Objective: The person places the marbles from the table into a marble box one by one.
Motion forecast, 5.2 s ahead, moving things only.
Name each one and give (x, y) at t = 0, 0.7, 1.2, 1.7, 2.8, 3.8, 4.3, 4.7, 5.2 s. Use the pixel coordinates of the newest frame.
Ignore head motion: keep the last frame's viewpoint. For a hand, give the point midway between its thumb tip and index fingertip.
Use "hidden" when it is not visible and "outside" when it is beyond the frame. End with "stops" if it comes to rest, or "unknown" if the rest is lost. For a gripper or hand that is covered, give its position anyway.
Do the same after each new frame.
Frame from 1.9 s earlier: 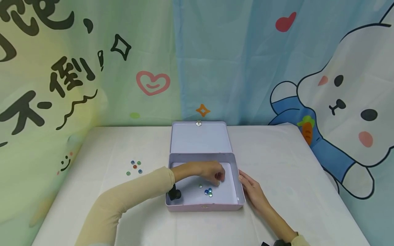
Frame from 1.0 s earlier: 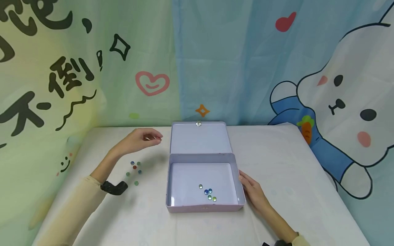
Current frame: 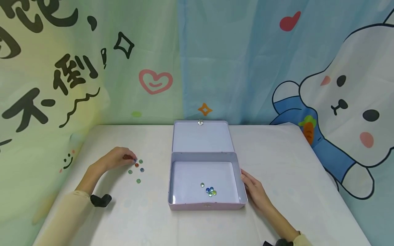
blue glass marble: (135, 161) (136, 159) (141, 145) (168, 142) (227, 172) (217, 187) (217, 187) (215, 190) (215, 190)
left hand: (141, 160) (142, 159) (148, 146) (171, 144) (229, 172) (222, 184) (222, 185) (228, 170) (189, 147)

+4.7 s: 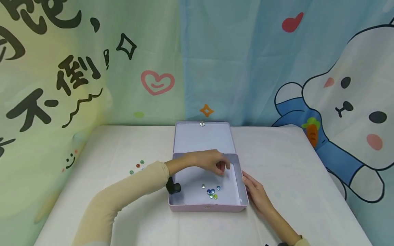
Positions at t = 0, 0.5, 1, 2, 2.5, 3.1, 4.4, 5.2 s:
green glass marble: (131, 172) (131, 172) (131, 172) (132, 171) (132, 171) (130, 171) (168, 165) (210, 171)
left hand: (230, 172) (191, 148) (148, 162) (138, 170) (139, 170) (137, 171) (172, 166) (213, 171)

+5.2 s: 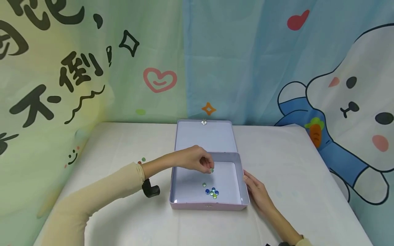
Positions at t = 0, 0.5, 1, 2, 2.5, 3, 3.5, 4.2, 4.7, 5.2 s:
green glass marble: (211, 170) (226, 171) (224, 181) (213, 197) stops
left hand: (215, 170) (229, 172) (227, 182) (232, 174) (213, 146) (170, 143) (148, 156) (146, 164) stops

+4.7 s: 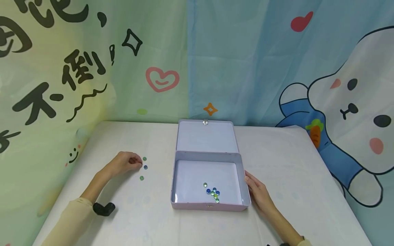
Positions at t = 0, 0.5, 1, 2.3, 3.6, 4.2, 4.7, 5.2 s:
red glass marble: (140, 163) (140, 162) (147, 156) (195, 165) (229, 178) (223, 182) (221, 183) (219, 189)
left hand: (148, 164) (146, 163) (152, 157) (198, 165) (232, 177) (227, 181) (225, 182) (240, 156)

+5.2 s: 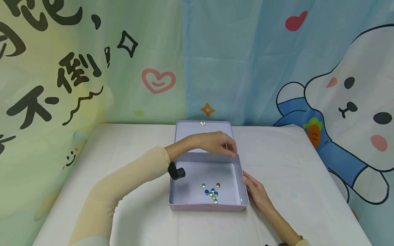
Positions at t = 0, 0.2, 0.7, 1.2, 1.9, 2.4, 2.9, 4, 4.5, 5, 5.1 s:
blue glass marble: hidden hidden (143, 169) (143, 169) (144, 169) (144, 168) (146, 166) (179, 152) (210, 151) (228, 163) (229, 164)
left hand: (237, 156) (229, 147) (185, 149) (151, 164) (151, 170) (152, 170) (153, 168) (185, 154) (214, 153) (231, 162) (232, 164)

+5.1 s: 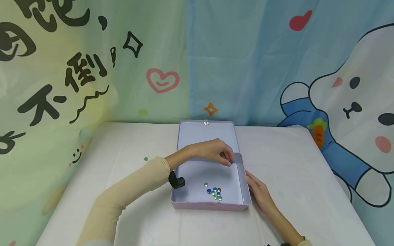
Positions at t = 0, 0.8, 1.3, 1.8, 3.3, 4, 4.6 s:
blue glass marble: (231, 162) (227, 179) (222, 180) (218, 189) stops
left hand: (234, 163) (233, 178) (230, 181) (233, 176) (154, 159) (151, 177) (153, 179)

